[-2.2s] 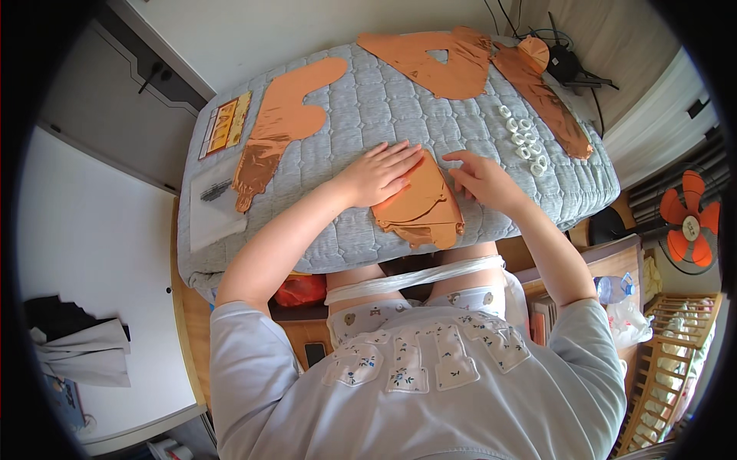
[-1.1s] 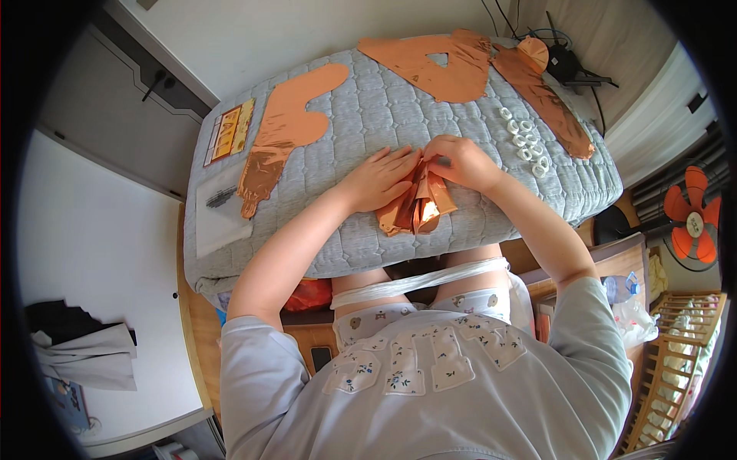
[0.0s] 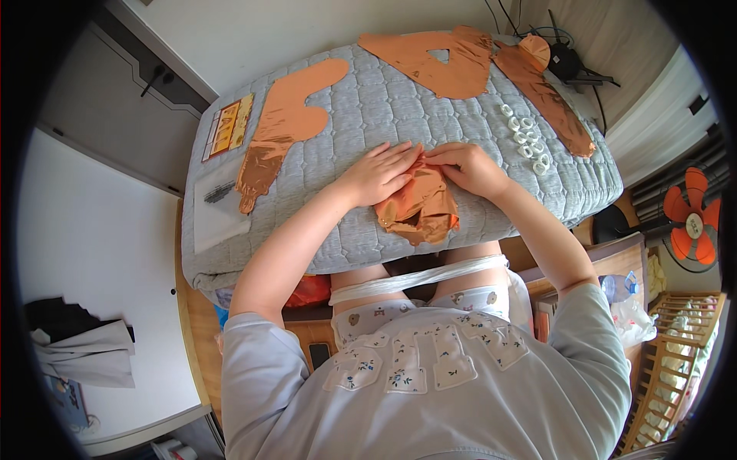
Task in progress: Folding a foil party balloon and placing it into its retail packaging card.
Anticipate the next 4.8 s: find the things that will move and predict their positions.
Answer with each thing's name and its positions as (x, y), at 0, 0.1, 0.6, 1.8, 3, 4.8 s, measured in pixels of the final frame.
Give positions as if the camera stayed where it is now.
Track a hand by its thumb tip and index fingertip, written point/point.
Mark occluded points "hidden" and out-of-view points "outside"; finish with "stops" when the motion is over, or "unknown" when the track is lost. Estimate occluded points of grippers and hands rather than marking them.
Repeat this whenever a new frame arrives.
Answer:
right hand: (441, 171)/(428, 160) (441, 171)/(429, 160) (439, 174)/(428, 163) (442, 180)/(431, 173) (445, 217)/(434, 186) (424, 187)/(423, 174)

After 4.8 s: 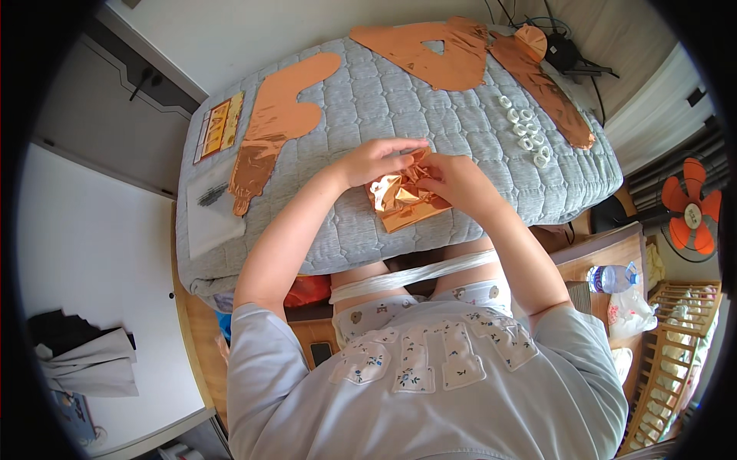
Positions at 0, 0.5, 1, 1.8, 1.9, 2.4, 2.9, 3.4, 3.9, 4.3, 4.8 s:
folded copper foil balloon: (409, 192) (413, 190) (413, 190) (412, 190) (412, 190) (424, 183) (424, 194) (430, 190) stops
left hand: (412, 161)/(427, 147) (404, 179)/(420, 148) (401, 181)/(423, 153) (398, 182)/(418, 159) (400, 186)/(414, 159) (415, 185)/(405, 155) (422, 180)/(439, 153) (424, 180)/(438, 151) (423, 179)/(440, 153) (423, 180)/(437, 152) (419, 178)/(430, 151)
right hand: (423, 182)/(422, 168) (428, 177)/(424, 156) (433, 183)/(433, 176) (415, 218)/(414, 194) (417, 215)/(415, 196) (435, 189)/(435, 185) (435, 192)/(436, 184) (437, 216)/(431, 182) (446, 223)/(439, 212) (439, 213)/(435, 208) (431, 186)/(429, 180)

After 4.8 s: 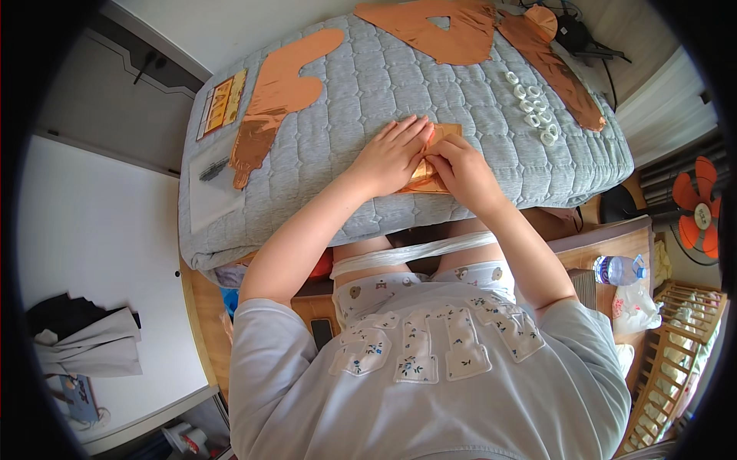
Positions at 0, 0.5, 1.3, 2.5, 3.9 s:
folded copper foil balloon: (428, 160) (423, 158) (423, 157) (429, 156) (473, 92)
left hand: (421, 152)/(433, 125) (396, 179)/(415, 122) (385, 187)/(413, 126) (424, 216)/(424, 166) (251, 103)/(237, 98)
right hand: (432, 159)/(431, 153) (433, 160)/(431, 155) (433, 157)/(431, 152) (452, 209)/(439, 172) (487, 98)/(475, 82)

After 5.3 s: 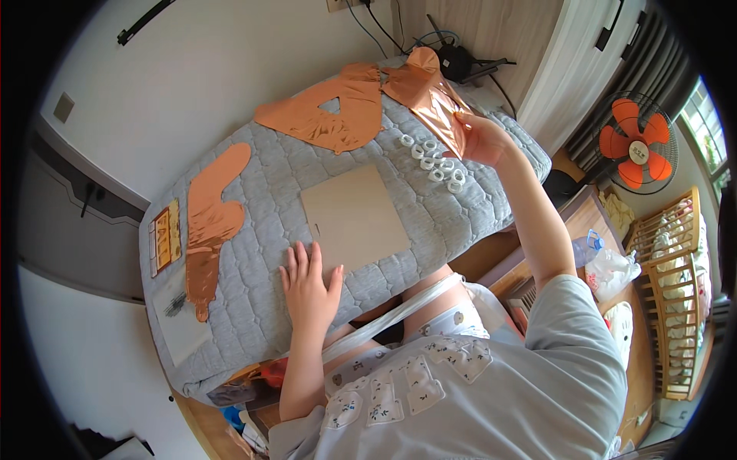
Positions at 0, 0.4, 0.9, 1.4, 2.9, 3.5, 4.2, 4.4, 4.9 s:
folded copper foil balloon: (443, 121) (456, 157) (414, 168) (369, 173) (371, 216) stops
left hand: (333, 268)/(313, 243) (347, 276)/(332, 248) (348, 276)/(331, 250) (353, 276)/(334, 252) (368, 234)/(357, 196) (369, 241)/(359, 202) (372, 245)/(363, 203) (371, 246)/(362, 204) (363, 237)/(362, 204)
right hand: (459, 112)/(446, 116) (472, 147)/(452, 145) (424, 159)/(399, 162) (380, 159)/(375, 165) (369, 211)/(365, 182) (373, 233)/(359, 196) (403, 247)/(365, 194) (402, 247)/(364, 194) (389, 284)/(380, 268)

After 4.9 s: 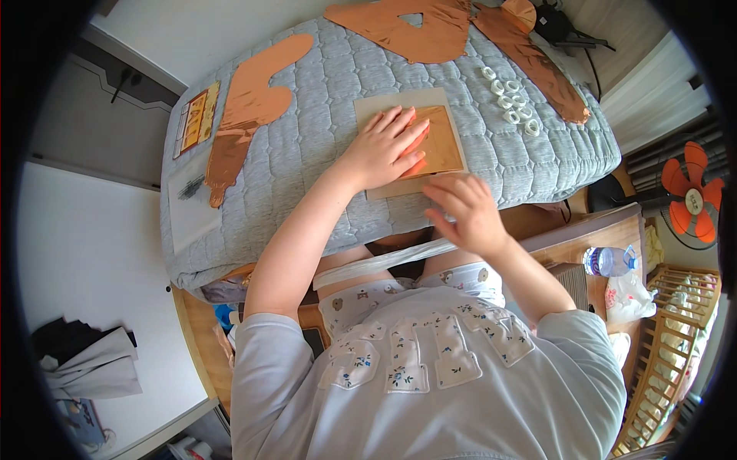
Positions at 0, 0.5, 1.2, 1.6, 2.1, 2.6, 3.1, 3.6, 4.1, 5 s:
right hand: (432, 211)/(429, 191) (404, 230)/(412, 184) (384, 223)/(403, 180) (384, 229)/(399, 182) (382, 227)/(395, 183) (386, 228)/(399, 186) (404, 223)/(411, 195) (439, 209)/(436, 189) (457, 204)/(452, 175) (401, 146)/(417, 102)

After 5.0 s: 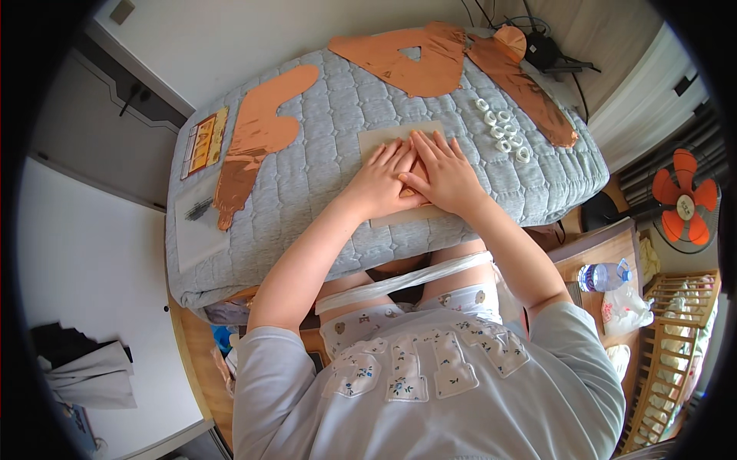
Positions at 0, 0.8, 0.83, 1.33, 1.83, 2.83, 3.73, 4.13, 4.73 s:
clear plastic bag: (201, 227) (201, 227) (201, 227) (201, 227) (201, 227) (201, 227) (194, 237) (162, 255) (235, 216)
left hand: (421, 198)/(416, 146) (407, 216)/(384, 148) (407, 216)/(384, 148) (405, 216)/(382, 147) (394, 218)/(382, 178) (327, 184)/(324, 165) (175, 239)/(176, 244) (162, 269)/(163, 266) (260, 242)/(256, 227)
right hand: (400, 176)/(415, 134) (407, 171)/(419, 129) (409, 166)/(420, 127) (389, 193)/(390, 144) (389, 201)/(388, 151) (392, 208)/(391, 148) stops

